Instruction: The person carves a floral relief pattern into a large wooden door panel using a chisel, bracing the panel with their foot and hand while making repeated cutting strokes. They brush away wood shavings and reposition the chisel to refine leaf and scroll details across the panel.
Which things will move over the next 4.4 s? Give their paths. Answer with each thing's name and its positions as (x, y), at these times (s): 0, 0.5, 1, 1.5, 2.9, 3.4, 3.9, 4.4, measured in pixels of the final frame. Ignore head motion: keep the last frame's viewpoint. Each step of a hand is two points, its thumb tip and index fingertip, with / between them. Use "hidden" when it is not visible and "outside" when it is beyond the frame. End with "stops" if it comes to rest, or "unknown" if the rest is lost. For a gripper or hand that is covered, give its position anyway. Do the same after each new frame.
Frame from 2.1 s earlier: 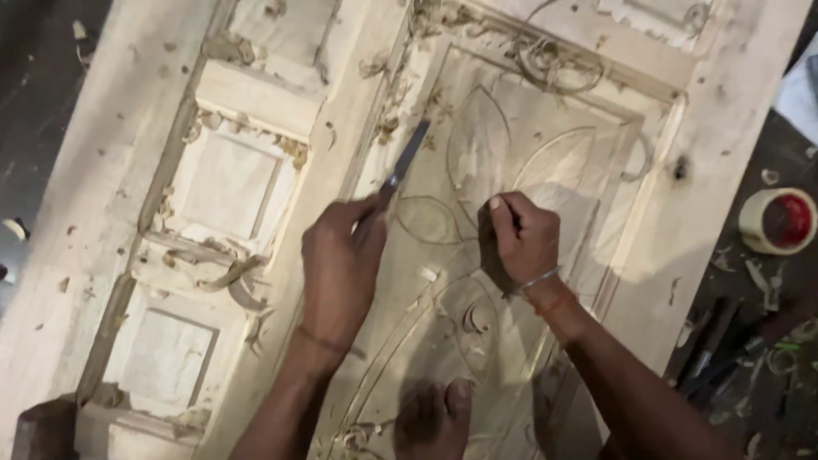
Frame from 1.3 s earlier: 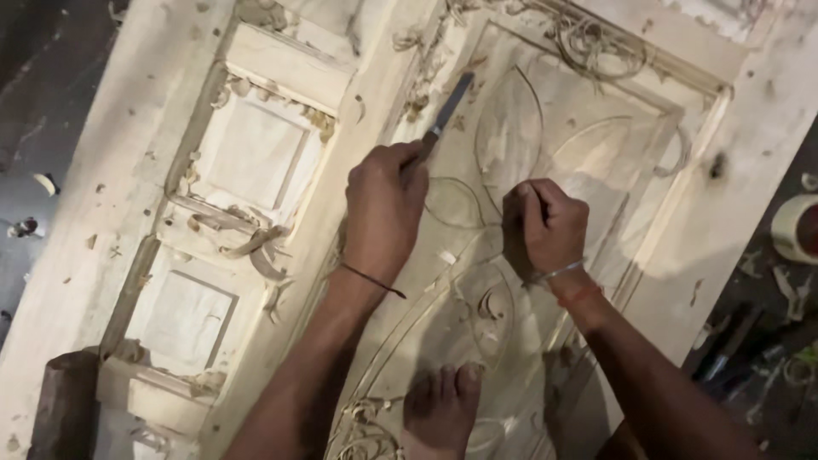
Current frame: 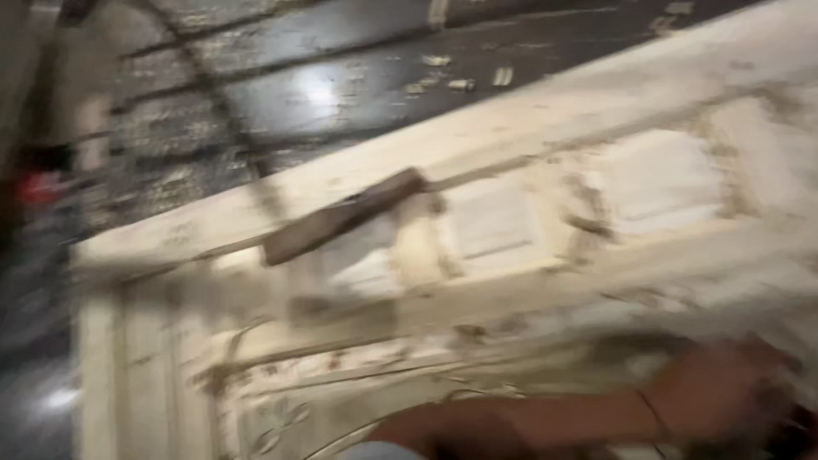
left hand: (772, 401)/(791, 371) (748, 349)/(774, 332) (752, 340)/(758, 291) (749, 337)/(757, 295) outside (811, 418)/outside (767, 371)/(798, 337) (772, 377)/(806, 344)

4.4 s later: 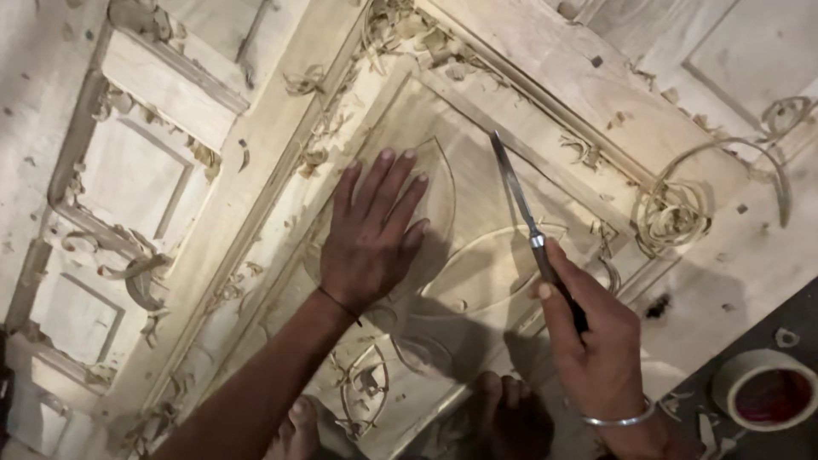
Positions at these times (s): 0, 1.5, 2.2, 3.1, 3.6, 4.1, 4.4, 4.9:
wood chisel with dark handle: (537, 239) (529, 222) (529, 217) (520, 200) (501, 177) (505, 189) (497, 175) (479, 165)
left hand: (422, 222)/(421, 177) (428, 217)/(428, 175) (433, 213)/(433, 170) stops
right hand: (544, 288)/(551, 239) (534, 259)/(541, 213) (536, 262)/(543, 212) (533, 250)/(537, 201) (516, 226)/(521, 183) (515, 234)/(519, 188) (510, 223)/(515, 181) (491, 208)/(495, 163)

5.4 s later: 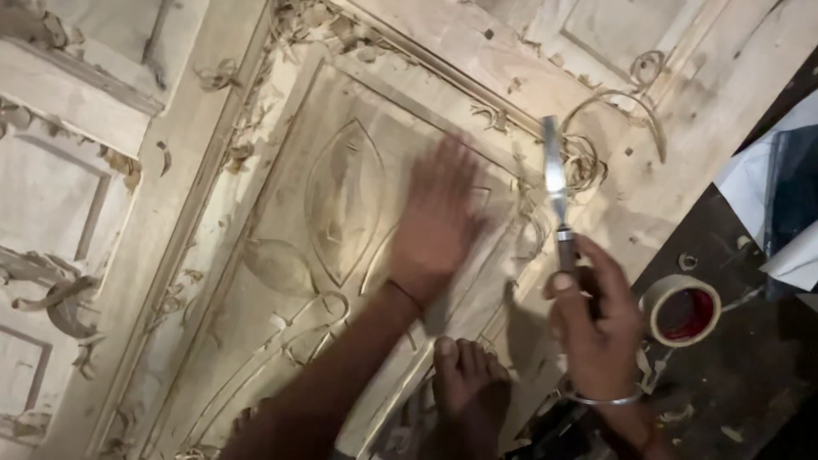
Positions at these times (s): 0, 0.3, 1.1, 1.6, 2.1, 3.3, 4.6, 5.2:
wood chisel with dark handle: (564, 233) (556, 269) (568, 262) (564, 263) (556, 257) (557, 258) (536, 241) (537, 245)
left hand: (488, 223)/(479, 166) (502, 272)/(504, 241) (547, 218)/(550, 239) (544, 222)/(549, 244) (538, 218)/(545, 237) (535, 215)/(541, 234) (522, 200)/(525, 226) (516, 197)/(521, 222)
right hand: (556, 279)/(571, 236) (570, 307)/(577, 266) (579, 293)/(583, 262) (580, 300)/(584, 266) (578, 299)/(580, 265) (571, 289)/(574, 256) (554, 275)/(558, 245) (546, 273)/(550, 240)

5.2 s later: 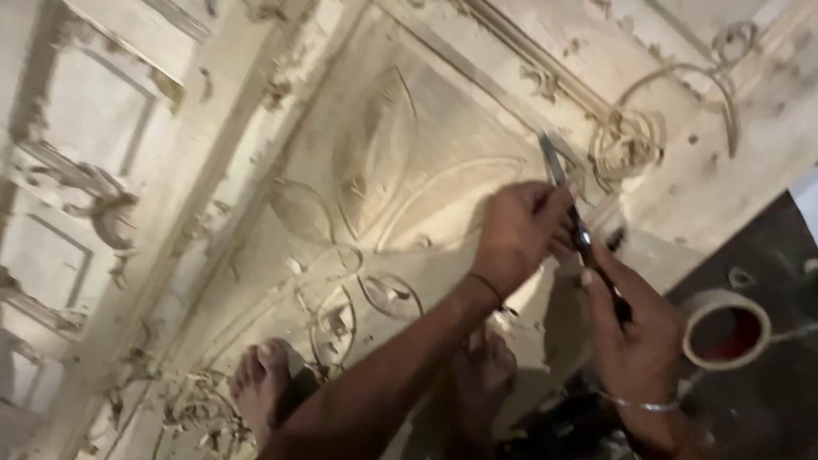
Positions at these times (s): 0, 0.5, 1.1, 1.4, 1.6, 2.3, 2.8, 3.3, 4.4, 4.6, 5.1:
wood chisel with dark handle: (583, 238) (584, 230) (577, 214) (575, 211) (580, 215) (573, 219) (571, 204) (545, 172) (532, 165) stops
left hand: (568, 183)/(568, 211) (569, 175)/(569, 209) (564, 165)/(567, 197) (559, 161)/(563, 193) (562, 165)/(564, 194) (559, 158)/(561, 188) (555, 148)/(557, 183) (529, 122)/(535, 159) (519, 109)/(529, 146) (516, 105)/(524, 141) (516, 102)/(526, 134)
right hand: (588, 269)/(599, 234) (591, 264)/(600, 231) (592, 254)/(600, 221) (585, 251)/(593, 217) (586, 253)/(595, 220) (578, 250)/(585, 214) (581, 240)/(589, 207) (558, 214)/(562, 179) (544, 212)/(548, 170) (542, 204)/(544, 165) (542, 200)/(545, 159)

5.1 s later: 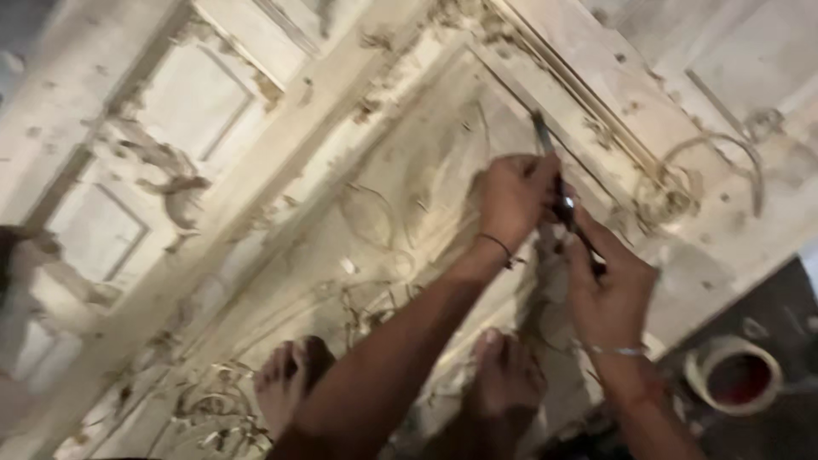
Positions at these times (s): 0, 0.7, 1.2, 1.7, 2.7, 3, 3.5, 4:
wood chisel with dark handle: (567, 204) (564, 206) (572, 211) (564, 207) (559, 198) (563, 204) (553, 194) (546, 184)
left hand: (557, 153)/(561, 182) (555, 148)/(558, 180) (561, 156)/(569, 189) (549, 152)/(551, 179) (545, 144)/(551, 177) (546, 147)/(551, 179) (538, 136)/(546, 169) (532, 126)/(541, 162)
right hand: (577, 241)/(582, 205) (568, 237)/(575, 200) (578, 251)/(583, 213) (567, 240)/(576, 206) (567, 232)/(573, 197) (568, 237)/(572, 200) (558, 227)/(562, 190) (551, 219)/(555, 179)

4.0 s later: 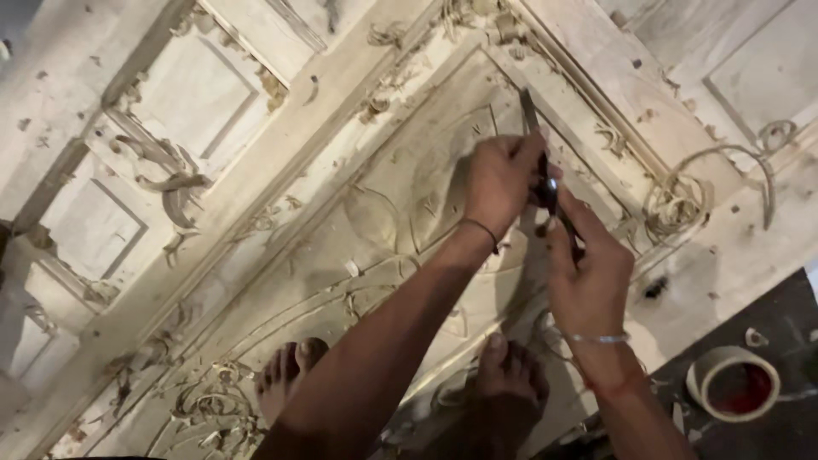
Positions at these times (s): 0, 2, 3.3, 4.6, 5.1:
wood chisel with dark handle: (552, 185) hidden hidden (174, 171) outside
left hand: (540, 125)/(547, 161) (553, 159)/(562, 114) (538, 34)/outside (170, 368)/(155, 351) outside
right hand: (557, 221)/(562, 181) (545, 190)/(549, 179) (647, 203)/(654, 205) (211, 173)/(245, 176) outside

